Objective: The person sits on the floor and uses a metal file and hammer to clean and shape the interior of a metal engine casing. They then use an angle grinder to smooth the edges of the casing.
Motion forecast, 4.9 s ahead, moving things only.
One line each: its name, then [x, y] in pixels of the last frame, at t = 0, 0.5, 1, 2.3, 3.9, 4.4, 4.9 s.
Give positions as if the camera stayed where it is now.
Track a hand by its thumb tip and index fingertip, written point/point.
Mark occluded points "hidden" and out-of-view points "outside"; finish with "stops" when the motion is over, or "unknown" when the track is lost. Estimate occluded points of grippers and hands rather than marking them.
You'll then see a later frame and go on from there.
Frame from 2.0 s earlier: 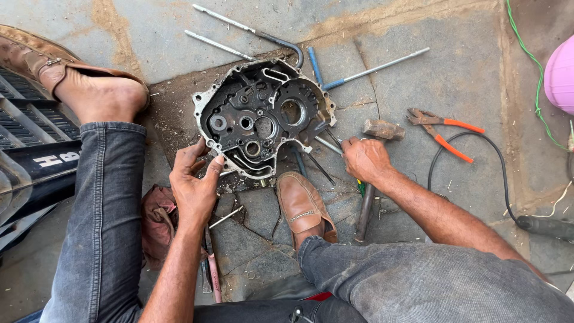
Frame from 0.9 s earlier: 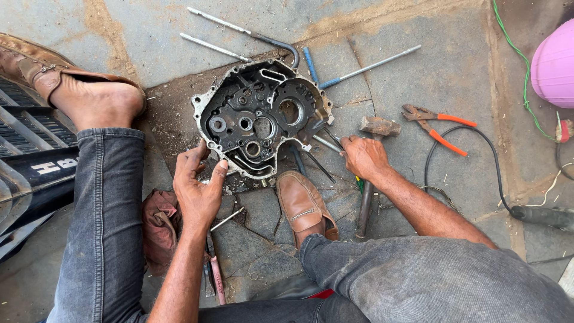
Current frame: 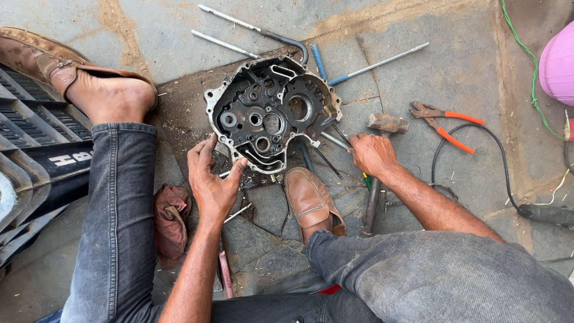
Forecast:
metal engine casing: [272, 114] [272, 112] [270, 112] [272, 112] hidden hidden [216, 66]
left hand: [245, 162]/[215, 135] [247, 162]/[214, 134] [247, 162]/[214, 134] [241, 160]/[209, 134] [216, 154]/[184, 135] stops
right hand: [349, 151]/[354, 144] [332, 128]/[334, 123] [318, 119]/[303, 115] [321, 167]/[321, 162] unknown

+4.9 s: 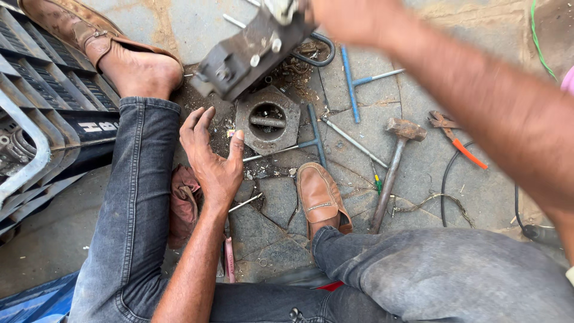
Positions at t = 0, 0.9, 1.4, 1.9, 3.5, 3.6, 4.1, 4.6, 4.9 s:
metal engine casing: [254, 49] [278, 100] [265, 95] [254, 91] [251, 86] [253, 92] [273, 102] [282, 105] [290, 115]
grey rectangular iron weight with twine on its handle: hidden hidden hidden hidden [481, 295] [480, 285] [472, 232] [459, 145] [404, 96]
clear plastic bag: [447, 251] [447, 251] [447, 251] [469, 271] hidden hidden hidden hidden hidden
left hand: [240, 134]/[212, 111] [226, 131]/[211, 121] unknown
right hand: [305, 0]/[304, 9] [326, 189]/[322, 179] [363, 214]/[360, 197] [515, 263]/[513, 258] [475, 272]/[492, 272] [463, 266]/[478, 266] [477, 210]/[486, 211] [448, 127]/[448, 131] [409, 86]/[407, 81]

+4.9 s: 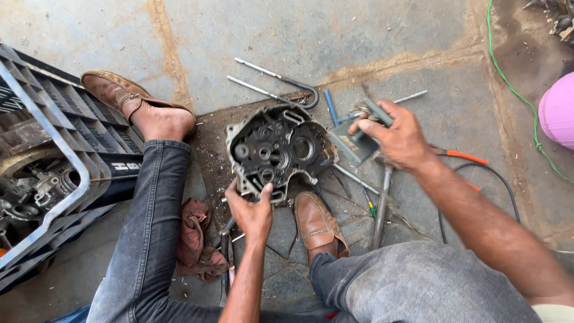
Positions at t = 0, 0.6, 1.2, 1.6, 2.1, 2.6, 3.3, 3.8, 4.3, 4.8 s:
metal engine casing: [280, 153] [280, 154] [309, 174] [311, 182] [309, 183] [299, 184] stops
grey rectangular iron weight with twine on its handle: [361, 133] [341, 147] [362, 167] [355, 177] [344, 180] [336, 179] [347, 179] [374, 186] [347, 176] [338, 177]
left hand: [269, 186]/[237, 182] [255, 168]/[222, 162] [292, 191]/[265, 179] [294, 201]/[265, 186] [294, 203]/[265, 187] [283, 204]/[262, 191] [278, 208]/[257, 193] [275, 208]/[254, 193] [275, 209]/[256, 193] [274, 207]/[250, 193]
right hand: [362, 125]/[362, 121] [348, 144]/[349, 138] [376, 164]/[380, 161] [369, 176]/[371, 173] [360, 175]/[356, 177] [346, 164]/[346, 175] [367, 148]/[362, 161] [406, 151]/[394, 165] [370, 160]/[364, 174] [354, 161]/[352, 177]

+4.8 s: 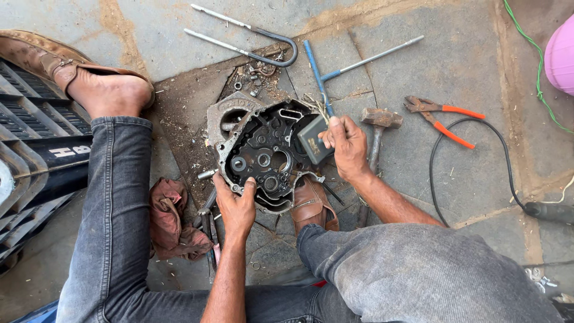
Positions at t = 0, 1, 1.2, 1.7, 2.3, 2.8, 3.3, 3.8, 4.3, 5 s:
grey rectangular iron weight with twine on its handle: [317, 140] [317, 140] [345, 132] [377, 125] [323, 149] [293, 138] [274, 145] [266, 150] [284, 144] [304, 159]
right hand: [335, 120]/[334, 138] [335, 111]/[337, 127] [372, 89]/[370, 105] [417, 83]/[411, 103] [345, 126]/[346, 144] [300, 121]/[307, 136] [277, 133]/[285, 146] [270, 130]/[280, 145] [289, 122]/[299, 139] [315, 139]/[321, 155]

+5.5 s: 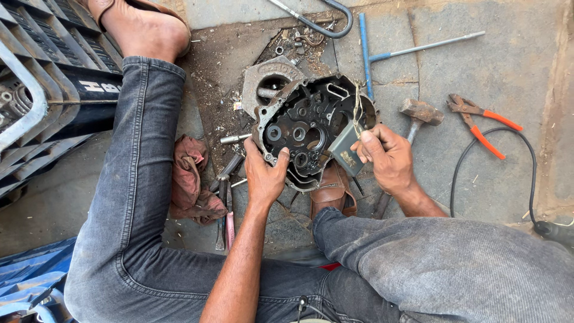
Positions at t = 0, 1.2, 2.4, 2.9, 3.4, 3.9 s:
metal engine casing: [312, 131] [313, 130] [320, 126] [324, 128] [317, 130] [316, 129]
grey rectangular iron weight with twine on its handle: [350, 148] [343, 156] [305, 177] [281, 134] [331, 73] [363, 84]
left hand: [285, 150]/[263, 136] [290, 148]/[265, 137] [257, 138]/[265, 139] [237, 138]/[263, 135] [242, 139]/[260, 132] [256, 138]/[262, 135]
right hand: [366, 135]/[366, 151] [356, 146]/[356, 161] [305, 210]/[318, 201] [277, 156]/[291, 157] [340, 44]/[341, 63] [380, 55]/[381, 76]

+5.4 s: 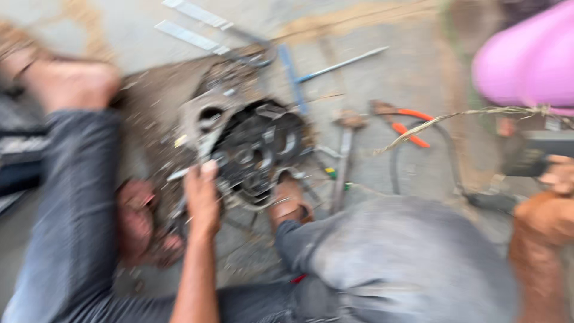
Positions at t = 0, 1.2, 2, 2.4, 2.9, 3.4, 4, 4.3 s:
metal engine casing: [256, 153] [252, 146] [268, 149] [265, 150] [265, 150] [241, 118] [236, 85] [228, 83]
left hand: [210, 164]/[206, 166] [194, 155]/[193, 152] [236, 166]/[215, 165] [236, 167]/[215, 161] [226, 169]/[211, 163] [199, 145]/[192, 139] [200, 100]/[179, 119] [205, 118]/[177, 132]
right hand: [534, 142]/[516, 145] [395, 208]/[403, 226] [378, 187]/[386, 187] [335, 165]/[341, 162] [330, 174]/[335, 166] [325, 133]/[326, 129] [316, 107]/[316, 97] [325, 116]/[331, 95]

